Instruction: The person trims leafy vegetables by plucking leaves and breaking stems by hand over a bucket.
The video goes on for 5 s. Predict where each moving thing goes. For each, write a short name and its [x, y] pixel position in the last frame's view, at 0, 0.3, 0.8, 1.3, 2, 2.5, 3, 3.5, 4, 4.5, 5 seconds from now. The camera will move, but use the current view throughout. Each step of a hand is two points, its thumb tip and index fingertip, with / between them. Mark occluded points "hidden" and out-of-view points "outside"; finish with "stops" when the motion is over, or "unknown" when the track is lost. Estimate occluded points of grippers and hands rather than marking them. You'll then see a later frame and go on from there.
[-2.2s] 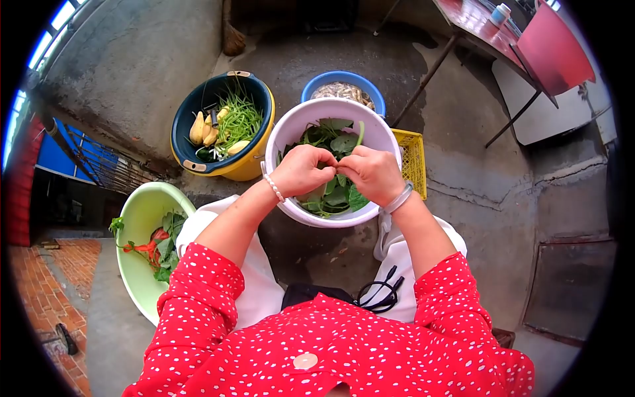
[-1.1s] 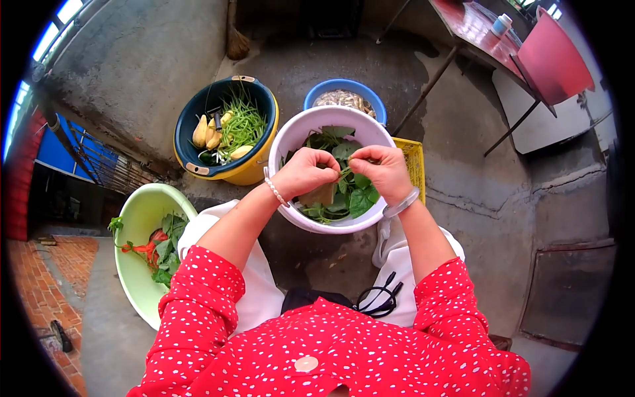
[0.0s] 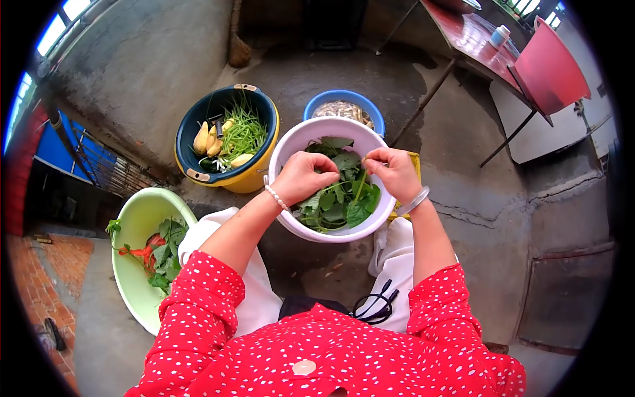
thin green leafy stem: [361, 183] [340, 181] [336, 181] [329, 179] [317, 190] [313, 199] hidden hidden hidden hidden hidden
long green stalk with a broad leaf: hidden hidden hidden hidden hidden hidden hidden hidden [327, 193] [349, 161] [355, 171]
left hand: [337, 176]/[334, 175] [337, 176]/[335, 176] [332, 175]/[332, 179] [334, 160]/[334, 164] [327, 179]/[325, 172] [335, 171]/[336, 167] [155, 231]/[152, 231] [280, 159]/[283, 155] [325, 198]/[321, 197] [325, 188]/[327, 192] [351, 220]/[349, 215]
right hand: [367, 163]/[365, 161] [346, 179]/[345, 178] [344, 181]/[343, 178] [359, 166]/[357, 164] [391, 150]/[388, 151] [371, 163]/[363, 154] [393, 157]/[387, 150] [408, 136]/[396, 140] [402, 143]/[391, 142] [381, 152]/[379, 156] [357, 160]/[353, 166]

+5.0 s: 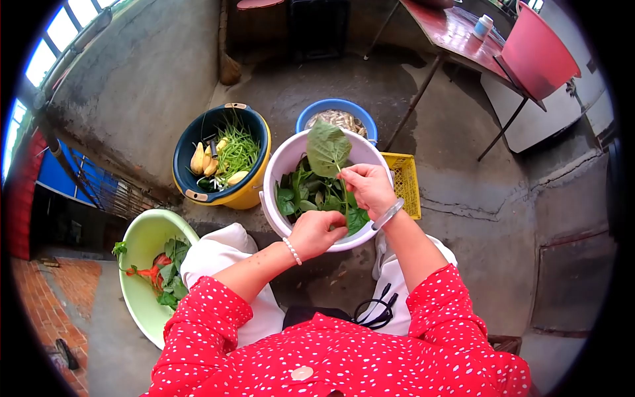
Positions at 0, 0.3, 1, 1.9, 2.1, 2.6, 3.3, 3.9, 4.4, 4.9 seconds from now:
long green stalk with a broad leaf: [342, 181] [329, 185] [326, 195] [349, 165] [355, 165] [332, 184] [320, 194] [325, 195] [318, 208] [320, 203]
left hand: [343, 229]/[341, 224] [324, 193]/[330, 183] [321, 193]/[322, 189] [253, 207]/[253, 203] [175, 220]/[176, 219] [184, 218]/[185, 217] [311, 199]/[308, 199] [324, 197]/[326, 197] [319, 184]/[320, 184] [319, 181]/[319, 172]
right hand: [343, 170]/[340, 176] [333, 188]/[331, 191] [331, 197]/[331, 192] [380, 143]/[378, 142] [386, 141]/[383, 141] [362, 156]/[357, 157] [329, 193]/[325, 185] [333, 192]/[330, 188] [354, 167]/[349, 168] [323, 197]/[323, 200]

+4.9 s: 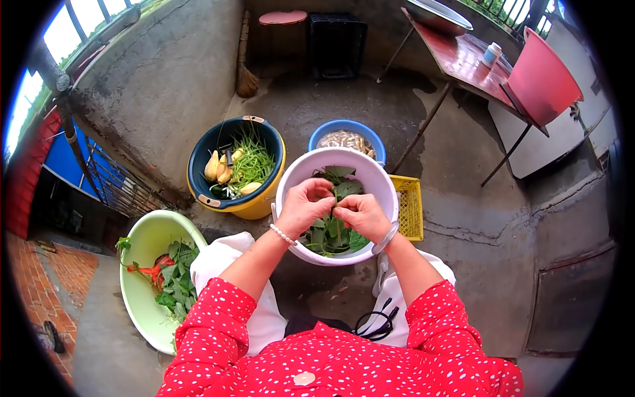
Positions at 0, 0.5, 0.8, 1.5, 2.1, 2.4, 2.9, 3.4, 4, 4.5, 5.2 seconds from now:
long green stalk with a broad leaf: [332, 216] [341, 220] [362, 196] [356, 196] [348, 203] [344, 207] [332, 209] [340, 204] [336, 209] [338, 206] [350, 188]
left hand: [333, 195]/[333, 188] [333, 198]/[333, 198] [316, 207]/[317, 208] [174, 307]/[169, 307] [339, 218]/[335, 209] [321, 219]/[319, 219] [321, 215]/[323, 216] [327, 215]/[327, 216] [332, 211]/[330, 206] [325, 202]/[325, 202] [168, 272]/[161, 266]
right hand: [335, 211]/[335, 214] [344, 199]/[343, 204] [373, 175]/[371, 181] [371, 177]/[372, 183] [357, 186]/[361, 192] [366, 179]/[365, 180] [344, 209]/[342, 207] [380, 172]/[379, 179] [340, 200]/[338, 200] [345, 197]/[343, 198] [368, 185]/[366, 181]

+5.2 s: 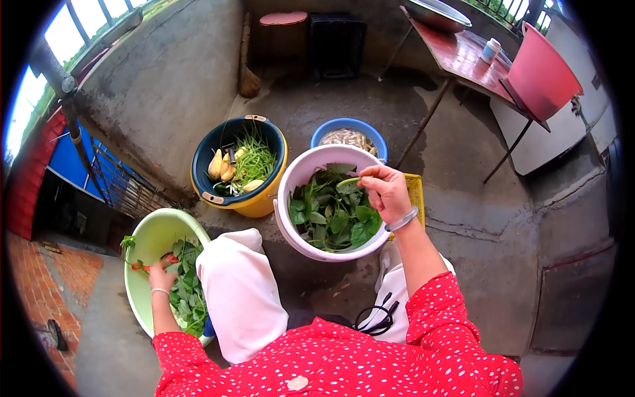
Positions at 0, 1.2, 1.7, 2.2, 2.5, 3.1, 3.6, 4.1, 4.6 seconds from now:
long green stalk with a broad leaf: [348, 182] [328, 208] [335, 199] [332, 197] [331, 200] [335, 195] [346, 193] [338, 205] [334, 210]
left hand: [172, 268]/[165, 262] [323, 209]/[323, 210] [326, 203]/[329, 205] [327, 198]/[326, 195] [333, 208]/[331, 201] [322, 197]/[322, 198] [325, 201]/[329, 198] [331, 209]/[333, 205] [325, 206]/[327, 205]
right hand: [365, 179]/[363, 175] [336, 212]/[335, 208] [351, 186]/[348, 184] [342, 192]/[339, 191] [335, 201]/[333, 200] [349, 188]/[347, 186] [355, 184]/[350, 187] [344, 196]/[340, 198] [338, 205]/[334, 207]

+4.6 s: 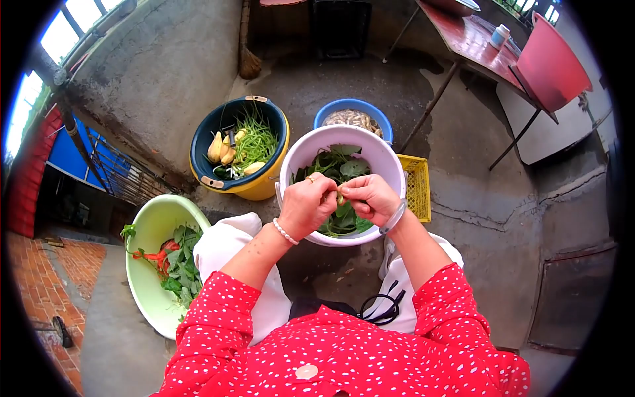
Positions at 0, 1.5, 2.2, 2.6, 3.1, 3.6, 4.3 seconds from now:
handful of short green stem pieces: hidden [360, 189] [355, 186] [312, 164] [248, 138] hidden hidden
left hand: [330, 190]/[332, 189] [317, 185]/[308, 180] [361, 193]/[352, 192] [319, 164]/[318, 168] [254, 127]/[254, 130] [329, 188]/[321, 179] [308, 162]/[307, 158]
right hand: [344, 189]/[340, 191] [378, 155]/[347, 166] [367, 160]/[342, 170] [356, 165]/[342, 170] [371, 155]/[360, 155] [396, 144]/[389, 140] [389, 148]/[382, 144]

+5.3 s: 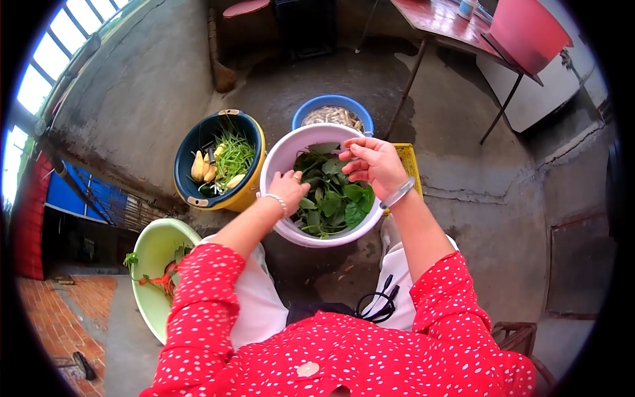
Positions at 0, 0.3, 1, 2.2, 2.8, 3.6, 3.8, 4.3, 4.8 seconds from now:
leafy vine with a yellowed leaf: hidden hidden [316, 194] [321, 186] [306, 180] [315, 178] [319, 182] [318, 191] [317, 194]
left hand: [294, 202]/[305, 187] [292, 211]/[291, 208] [303, 179]/[305, 177] [304, 206]/[305, 198] [284, 171]/[292, 173] [311, 190]/[316, 190] [314, 200]/[315, 197] [323, 203]/[318, 205] [315, 200]/[312, 199]
right hand: [353, 145]/[346, 146] [358, 147]/[349, 147] [330, 204]/[329, 186] [337, 159]/[337, 157] [331, 182]/[327, 180] [335, 175]/[340, 169] [331, 179]/[333, 170] [328, 199]/[328, 193] [322, 208]/[331, 202]

